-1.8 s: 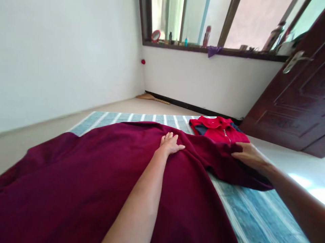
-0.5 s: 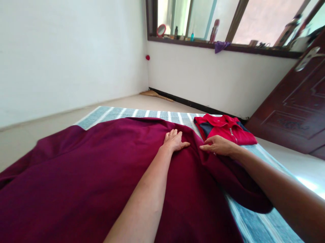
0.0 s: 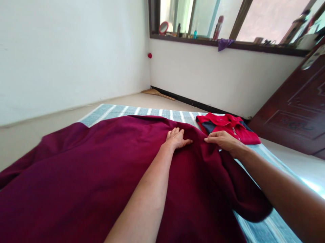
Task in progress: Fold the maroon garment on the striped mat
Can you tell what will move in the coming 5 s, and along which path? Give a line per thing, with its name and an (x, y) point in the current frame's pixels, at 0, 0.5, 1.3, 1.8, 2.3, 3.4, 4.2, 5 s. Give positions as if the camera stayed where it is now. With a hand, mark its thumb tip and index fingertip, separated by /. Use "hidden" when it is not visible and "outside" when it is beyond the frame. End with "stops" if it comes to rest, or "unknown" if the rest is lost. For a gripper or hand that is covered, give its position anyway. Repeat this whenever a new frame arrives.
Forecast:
maroon long-sleeved garment: (132, 175) (132, 177) (132, 176) (133, 176) (132, 176) (132, 176) (135, 176) (135, 169)
right hand: (203, 141)/(211, 144) (201, 136)/(204, 140) (205, 137)/(209, 144) (205, 135)/(209, 141) (205, 135)/(211, 141) (211, 136)/(213, 140) (266, 147)/(265, 145) (200, 161)/(200, 149)

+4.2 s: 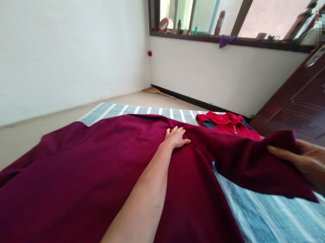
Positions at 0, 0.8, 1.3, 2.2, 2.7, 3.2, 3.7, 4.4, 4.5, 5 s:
maroon long-sleeved garment: (132, 175) (133, 168) stops
left hand: (192, 141)/(187, 132) (190, 140)/(186, 131) (187, 136)/(183, 129) (185, 134)/(183, 129) (184, 134)/(182, 129) (184, 134)/(182, 129) (182, 130)/(183, 129) (181, 131)/(183, 126) (181, 132)/(183, 126) (182, 130)/(183, 132)
right hand: (267, 146)/(267, 144) (199, 159)/(200, 147) (198, 161)/(199, 148) stops

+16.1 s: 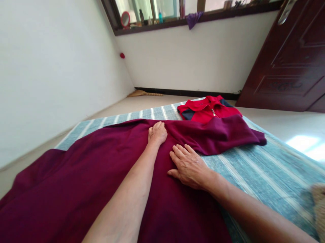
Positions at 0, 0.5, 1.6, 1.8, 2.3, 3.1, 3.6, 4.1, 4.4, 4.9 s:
left hand: (164, 129)/(165, 124) (163, 129)/(164, 124) (164, 129)/(164, 124) (163, 129)/(164, 124) (165, 129)/(164, 125) (165, 141)/(164, 134) (162, 157)/(161, 147) (164, 158)/(163, 148) stops

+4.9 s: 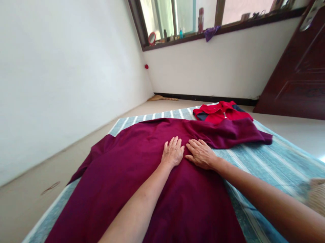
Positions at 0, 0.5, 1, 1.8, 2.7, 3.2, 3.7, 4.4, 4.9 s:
maroon long-sleeved garment: (150, 170) (150, 170) (150, 170) (151, 165) (152, 168) (146, 174) (147, 176) (148, 181) (145, 181)
right hand: (185, 156)/(186, 146) (187, 176)/(187, 164) (188, 175)/(187, 164) (186, 176)/(182, 162) (187, 175)/(186, 163) (189, 177)/(184, 168) (204, 164)/(201, 163) (205, 165)/(205, 167) (193, 168)/(191, 170)

